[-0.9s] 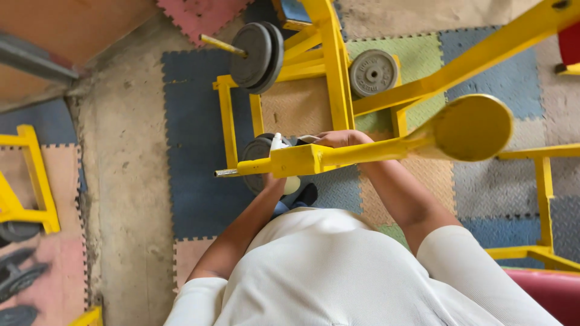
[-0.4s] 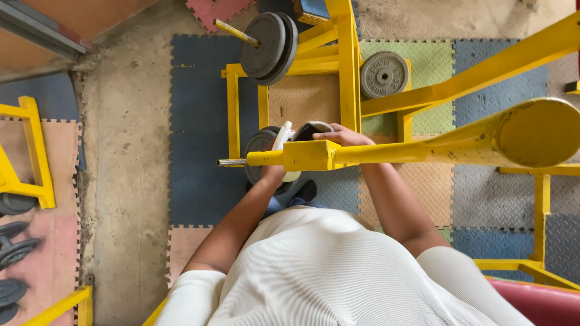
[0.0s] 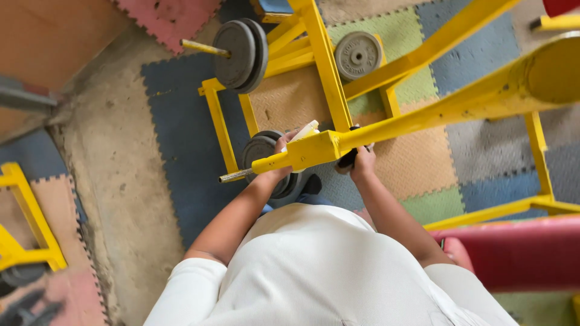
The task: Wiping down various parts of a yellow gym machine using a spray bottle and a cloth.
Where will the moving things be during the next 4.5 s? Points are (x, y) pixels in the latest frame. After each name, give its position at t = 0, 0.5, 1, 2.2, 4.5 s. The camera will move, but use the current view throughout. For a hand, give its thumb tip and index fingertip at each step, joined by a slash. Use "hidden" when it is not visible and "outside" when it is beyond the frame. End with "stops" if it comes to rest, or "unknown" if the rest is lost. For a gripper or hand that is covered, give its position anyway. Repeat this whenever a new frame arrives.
white spray bottle: (299, 140) (292, 149) (279, 151) (254, 147) (308, 160)
black and beige cloth: (350, 156) (334, 178) (310, 136) (276, 172) (430, 186)
left hand: (304, 137)/(312, 127) (300, 145)/(311, 130) (289, 153)/(299, 136) (261, 156)/(273, 130) (331, 171)/(335, 155)
right hand: (352, 137)/(355, 133) (347, 183)/(334, 164) (281, 153)/(291, 126) (284, 168)/(295, 157) (417, 164)/(435, 179)

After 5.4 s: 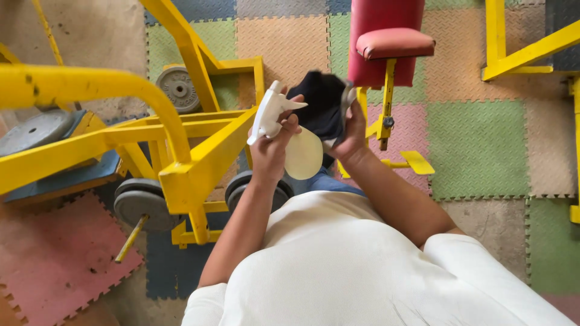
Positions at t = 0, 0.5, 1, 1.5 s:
white spray bottle: (288, 134) (340, 57) (350, 66) (335, 118)
black and beige cloth: (322, 104) (354, 54) (365, 62) (375, 64)
left hand: (298, 121)/(289, 92) (355, 51)/(338, 15) (372, 73)/(361, 26) (349, 121)/(349, 85)
right hand: (355, 93)/(323, 84) (357, 64)/(334, 67) (359, 74)/(347, 69) (400, 63)/(374, 50)

